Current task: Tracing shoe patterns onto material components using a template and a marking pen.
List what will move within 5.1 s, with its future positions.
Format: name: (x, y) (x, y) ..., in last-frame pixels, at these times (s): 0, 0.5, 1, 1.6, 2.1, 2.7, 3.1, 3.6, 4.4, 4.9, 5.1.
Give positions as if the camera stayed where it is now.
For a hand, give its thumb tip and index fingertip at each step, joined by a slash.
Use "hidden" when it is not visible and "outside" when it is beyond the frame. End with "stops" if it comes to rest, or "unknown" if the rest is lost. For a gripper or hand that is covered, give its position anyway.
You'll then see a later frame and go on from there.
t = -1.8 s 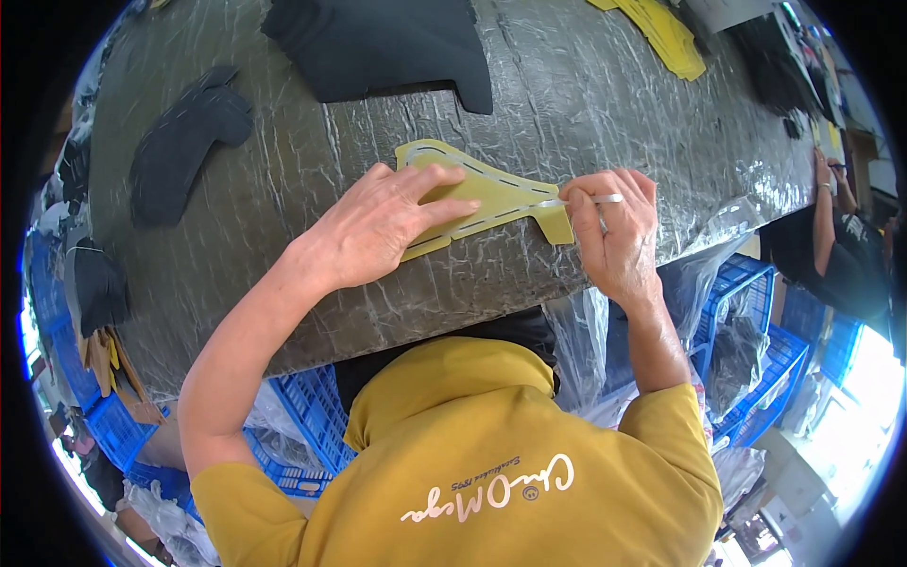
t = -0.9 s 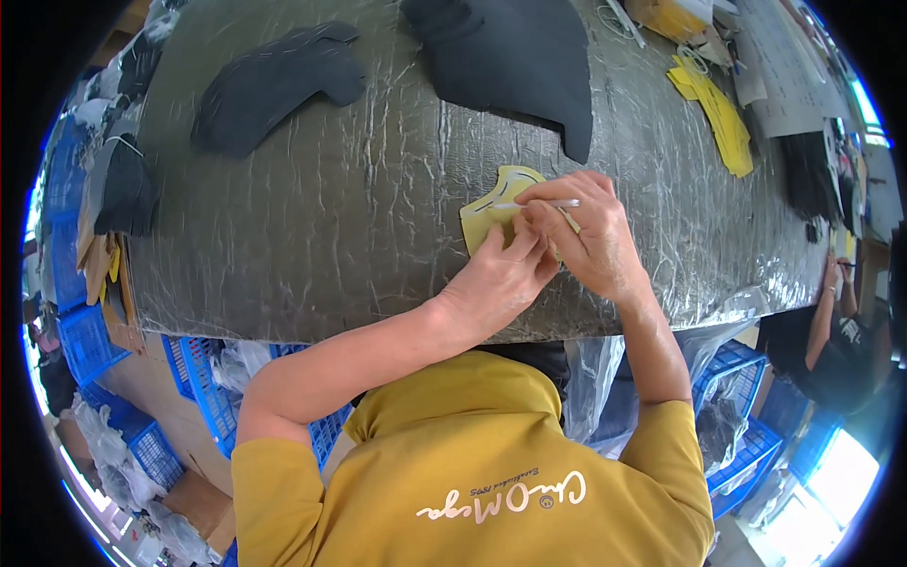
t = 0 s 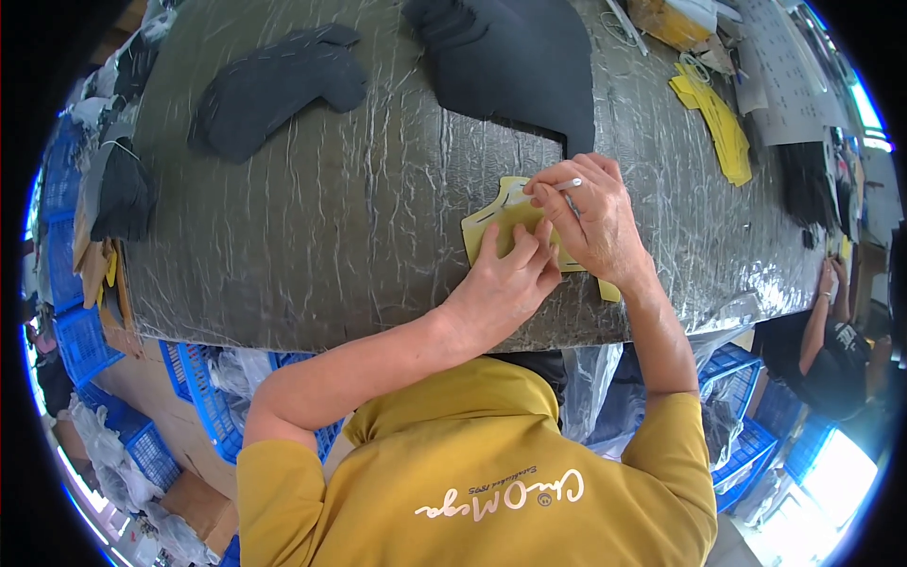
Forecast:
yellow slotted pattern template: (524, 227) (524, 227) (524, 227) (524, 227) (524, 227) (534, 232) (697, 148) (671, 155) (654, 168) (658, 167) (664, 163)
silver marking pen: (550, 189) (573, 187) (603, 222) (621, 250) (647, 266) (631, 255) (708, 226) (694, 234) stops
black shoe upper piece: hidden hidden hidden hidden hidden hidden (530, 233) (272, 109) (276, 94) stops
black shoe upper piece: (519, 82) (519, 82) (519, 82) (519, 82) (519, 82) (519, 82) (519, 82) (519, 82) (519, 82) (525, 165) (525, 211)
left hand: (528, 281)/(542, 256) (522, 282)/(542, 252) (511, 277)/(541, 248) (503, 272)/(538, 245) (496, 270)/(536, 244) (505, 274)/(540, 241) (469, 239)/(473, 203) (225, 149)/(208, 131) (494, 146)/(512, 95) (503, 133)/(496, 71) (472, 233)/(499, 181)
right hand: (541, 184)/(537, 190) (560, 181)/(558, 182) (593, 215)/(591, 215) (614, 243)/(613, 244) (647, 259)/(643, 258) (616, 257)/(621, 246) (703, 225)/(691, 215) stops

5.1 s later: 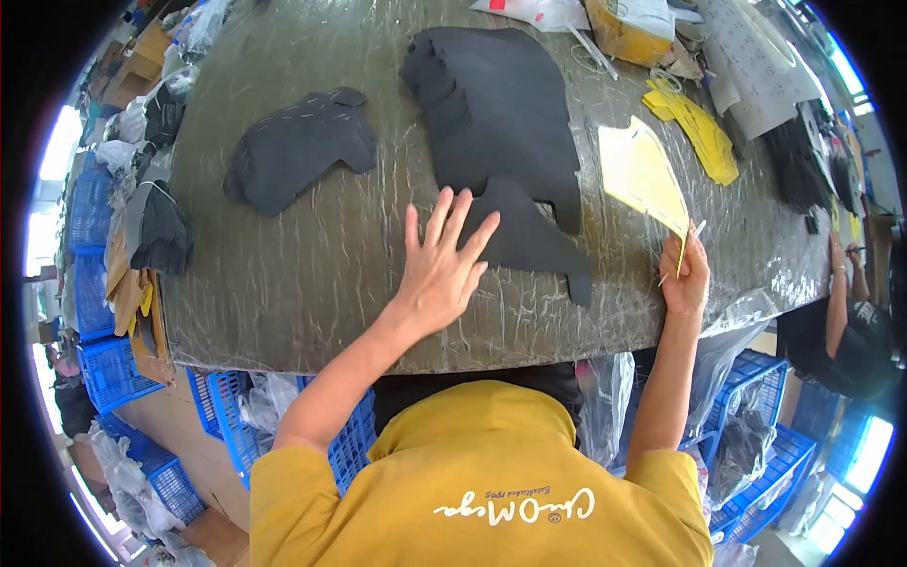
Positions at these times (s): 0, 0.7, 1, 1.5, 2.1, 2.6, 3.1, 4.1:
yellow slotted pattern template: (645, 176) (518, 286) (515, 286) (514, 285) (516, 269) (516, 270) (517, 271) (519, 263)
silver marking pen: (690, 241) (615, 285) (614, 287) (600, 313) (609, 293) (607, 298) (603, 299) (608, 286)
left hand: (476, 264)/(493, 214) (472, 332)/(485, 287) (476, 328)/(490, 285) (472, 323)/(497, 294) (479, 313)/(510, 293) (477, 312)/(512, 293) (485, 315)/(517, 293) (480, 294)/(527, 282)
right hand: (686, 231)/(680, 216) (593, 289)/(592, 280) (592, 291)/(592, 280) (592, 336)/(585, 302) (599, 319)/(592, 282) (597, 321)/(588, 286) (595, 318)/(590, 287) (598, 310)/(593, 281)

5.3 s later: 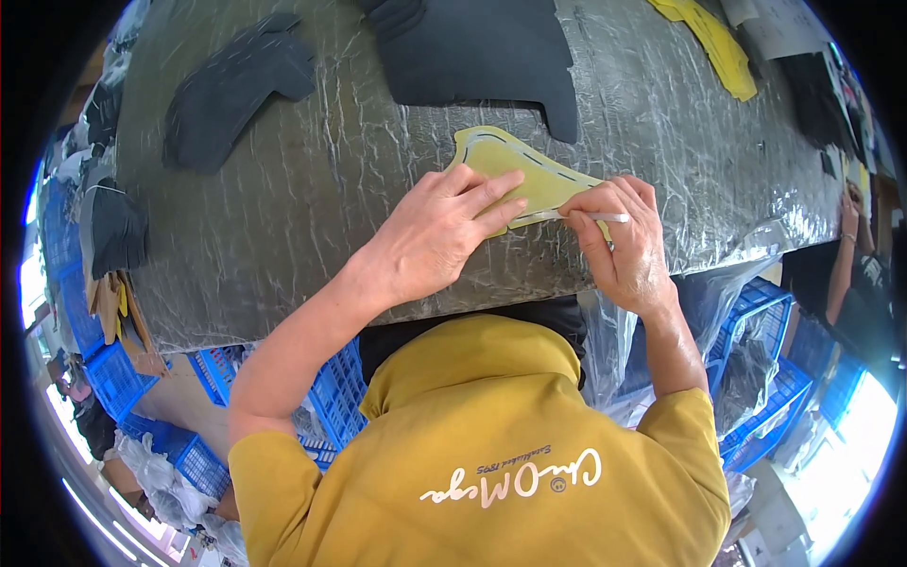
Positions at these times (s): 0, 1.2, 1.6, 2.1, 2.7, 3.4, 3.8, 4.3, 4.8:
silver marking pen: (590, 215) (653, 199) (654, 172) (490, 172) (515, 129) (552, 136) (582, 157) (601, 174) (630, 191)
left hand: (468, 231)/(521, 204) (473, 235)/(530, 205) (475, 235)/(526, 203) (504, 242)/(527, 216) (508, 247)/(527, 210) (492, 242)/(532, 210) (484, 239)/(529, 207) (476, 237)/(528, 207) (469, 235)/(526, 207)
right hand: (571, 213)/(575, 211) (646, 191)/(646, 191) (640, 161)/(638, 163) (477, 174)/(479, 173) (500, 129)/(504, 132) (538, 132)/(538, 132) (566, 149)/(566, 150) (587, 166)/(589, 169) (618, 183)/(622, 186)

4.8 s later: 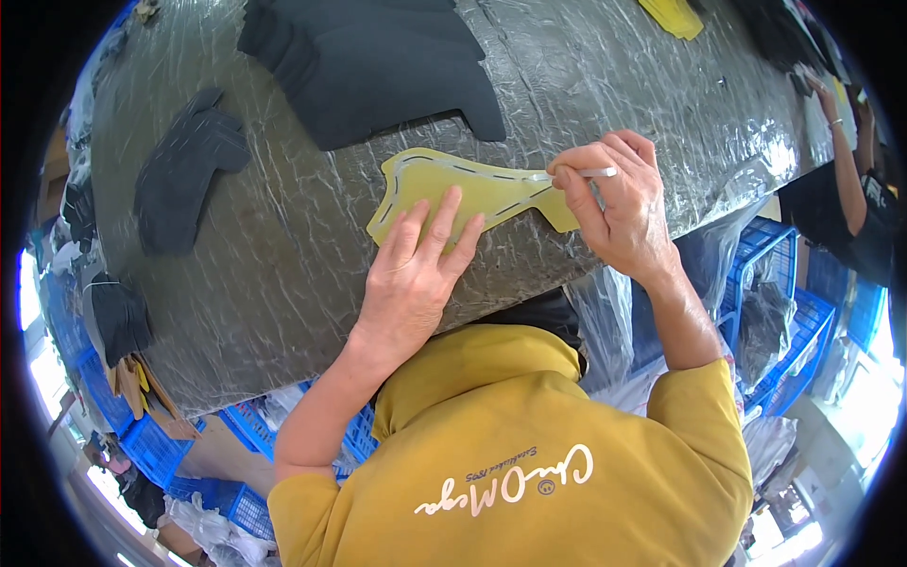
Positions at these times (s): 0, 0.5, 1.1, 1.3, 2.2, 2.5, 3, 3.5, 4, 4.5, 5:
yellow slotted pattern template: (448, 194) (448, 194) (462, 130) (622, 3) (590, 18) (593, 6) (462, 216) (467, 210) (459, 212) (456, 202) (460, 196)
silver marking pen: (574, 174) (619, 142) (636, 113) (646, 108) (672, 93) (673, 89) (591, 180) (581, 188) (564, 216) (569, 213) (572, 214)
black shoe upper piece: hidden hidden (480, 214) (449, 194) (188, 187) stops
black shoe upper piece: (402, 85) (402, 85) (402, 85) (402, 85) (402, 85) (434, 140) (465, 223) hidden hidden hidden hidden
left hand: (428, 257)/(476, 216) (420, 255)/(476, 214) (414, 248)/(416, 196) (391, 238)/(373, 195) (272, 179)/(247, 136) (405, 202)/(415, 145) (386, 276)/(371, 225) (430, 276)/(431, 224) (419, 273)/(428, 228) (413, 272)/(438, 229) (408, 260)/(441, 222)
right hand: (559, 170)/(563, 172) (589, 148)/(589, 147) (608, 131)/(600, 127) (666, 84)/(643, 72) (669, 91)/(652, 77) (670, 93)/(653, 78) (563, 192)/(557, 181) (559, 197)/(552, 185) (566, 249)/(553, 211) (568, 246)/(552, 207) (568, 238)/(553, 208)

